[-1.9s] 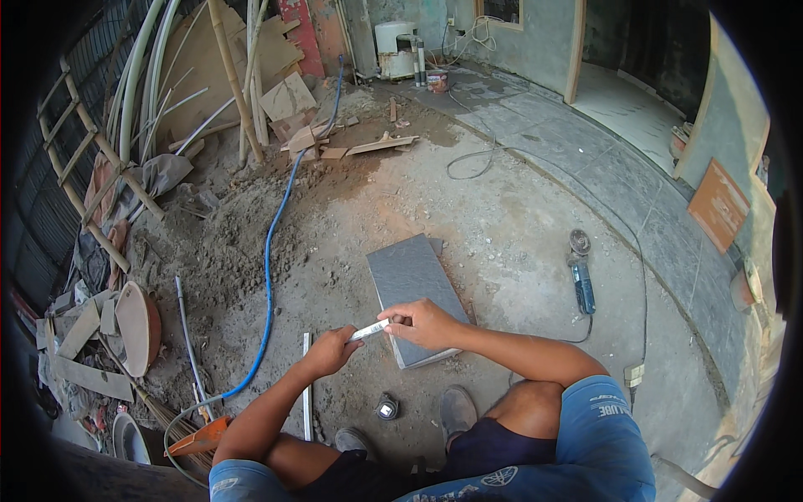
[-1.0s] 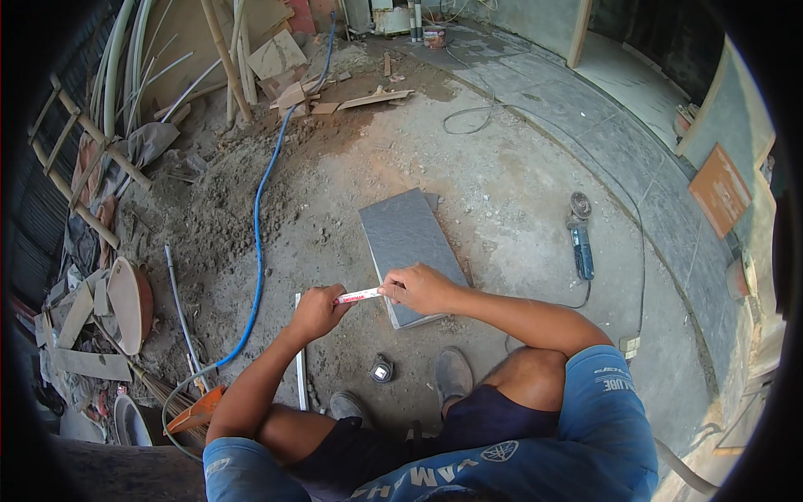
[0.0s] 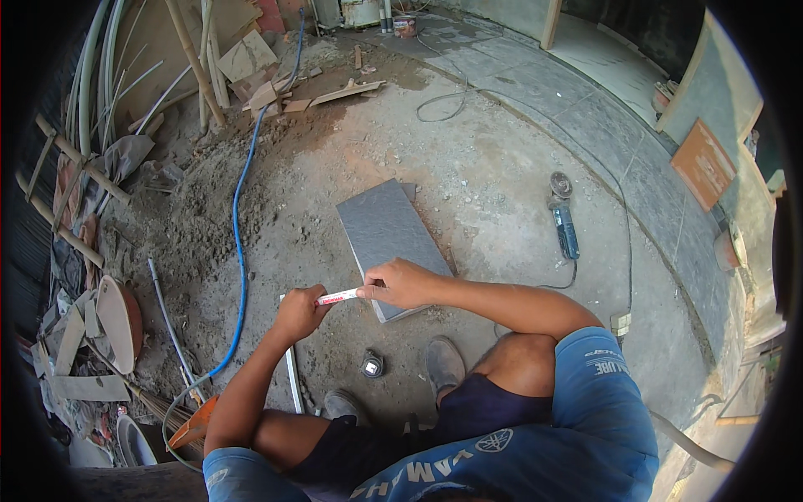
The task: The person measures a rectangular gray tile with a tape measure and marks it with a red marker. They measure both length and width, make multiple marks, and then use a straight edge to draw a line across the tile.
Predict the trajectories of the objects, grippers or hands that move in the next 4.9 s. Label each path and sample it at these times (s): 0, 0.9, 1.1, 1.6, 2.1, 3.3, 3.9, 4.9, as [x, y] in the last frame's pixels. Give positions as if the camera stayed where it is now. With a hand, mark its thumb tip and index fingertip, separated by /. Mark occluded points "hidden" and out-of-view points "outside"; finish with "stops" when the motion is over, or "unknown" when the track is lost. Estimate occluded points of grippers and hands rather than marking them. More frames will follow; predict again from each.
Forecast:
right hand: [360, 296]/[377, 294] [354, 300]/[370, 295] [348, 302]/[365, 296] [348, 301]/[364, 295] [348, 303]/[363, 294] [353, 294]/[366, 289] [355, 287]/[366, 286] [374, 282]/[376, 280]

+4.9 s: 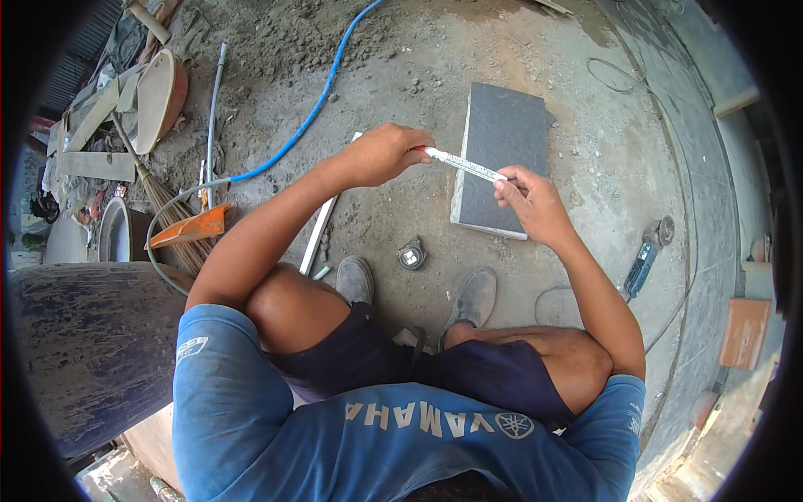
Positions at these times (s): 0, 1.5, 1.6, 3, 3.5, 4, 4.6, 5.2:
white marker with red cap: [462, 164] [493, 183] [492, 182] [490, 183] [459, 141] [318, 195] [297, 238] [270, 238]
left hand: [428, 160]/[428, 150] [412, 168]/[410, 161] [411, 167]/[410, 160] [411, 166]/[409, 157] [415, 139]/[407, 135] [332, 192]/[331, 193] [325, 254]/[330, 258] [300, 242]/[308, 237]
right hand: [497, 184]/[495, 181] [470, 186]/[474, 179] [470, 186]/[474, 179] [471, 190]/[476, 183] [506, 188]/[511, 180] [503, 200]/[506, 192] [525, 203]/[527, 198] [526, 204]/[527, 198]

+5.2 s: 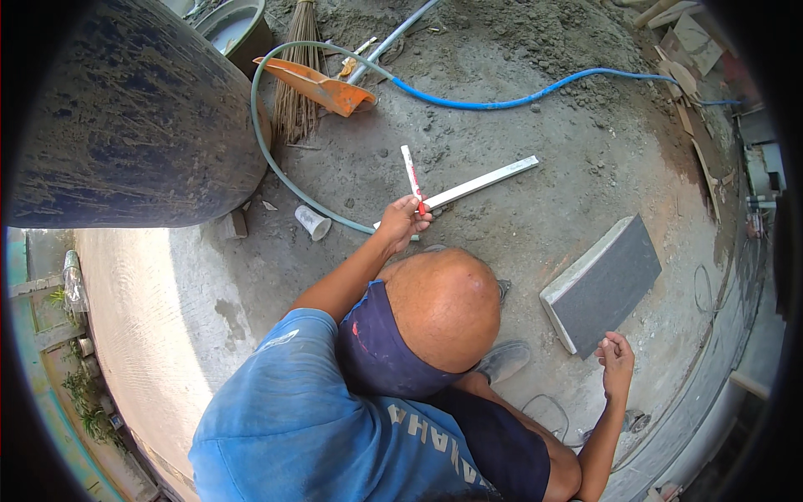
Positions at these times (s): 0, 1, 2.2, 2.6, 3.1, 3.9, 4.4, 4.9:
white marker with red cap: [413, 179] [445, 210] [470, 233] [468, 235] [457, 256] stops
white metal straight edge bar: [460, 190] [460, 190] [460, 190] [460, 190] [460, 190] [523, 162] [544, 173] [552, 185]
left hand: [415, 198]/[424, 200] [422, 230]/[418, 231] [416, 229]/[412, 229] [415, 232]/[411, 223] [398, 217]/[394, 203] [544, 163]/[537, 163] [559, 182]/[557, 183] [570, 196]/[567, 196]

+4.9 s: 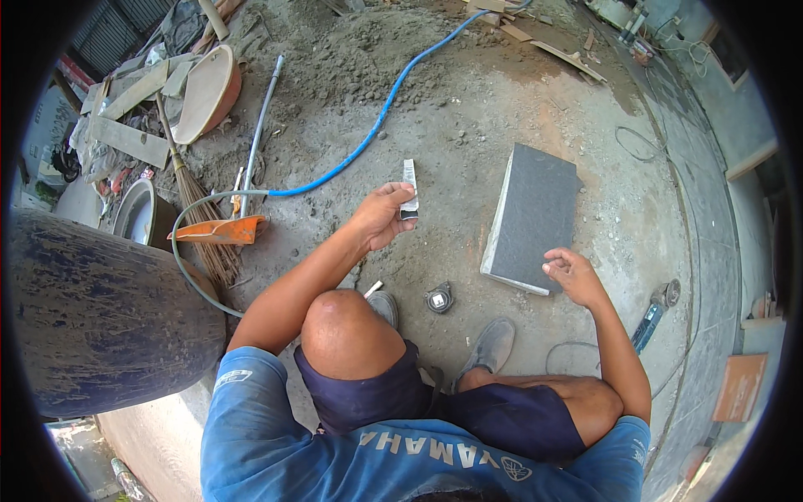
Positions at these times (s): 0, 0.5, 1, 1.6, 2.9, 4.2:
white metal straight edge bar: [409, 187] [414, 189] [409, 190] [402, 200] [570, 149] [629, 166]
left hand: [412, 187]/[413, 188] [419, 192]/[420, 192] [422, 198]/[412, 197] [403, 215]/[405, 224] [549, 188]/[550, 223] [570, 253]/[556, 234]
right hand: [545, 268]/[547, 260] [546, 269]/[547, 261] [545, 268]/[547, 260] [543, 269]/[546, 260] [565, 215]/[552, 210] [601, 215]/[590, 220]

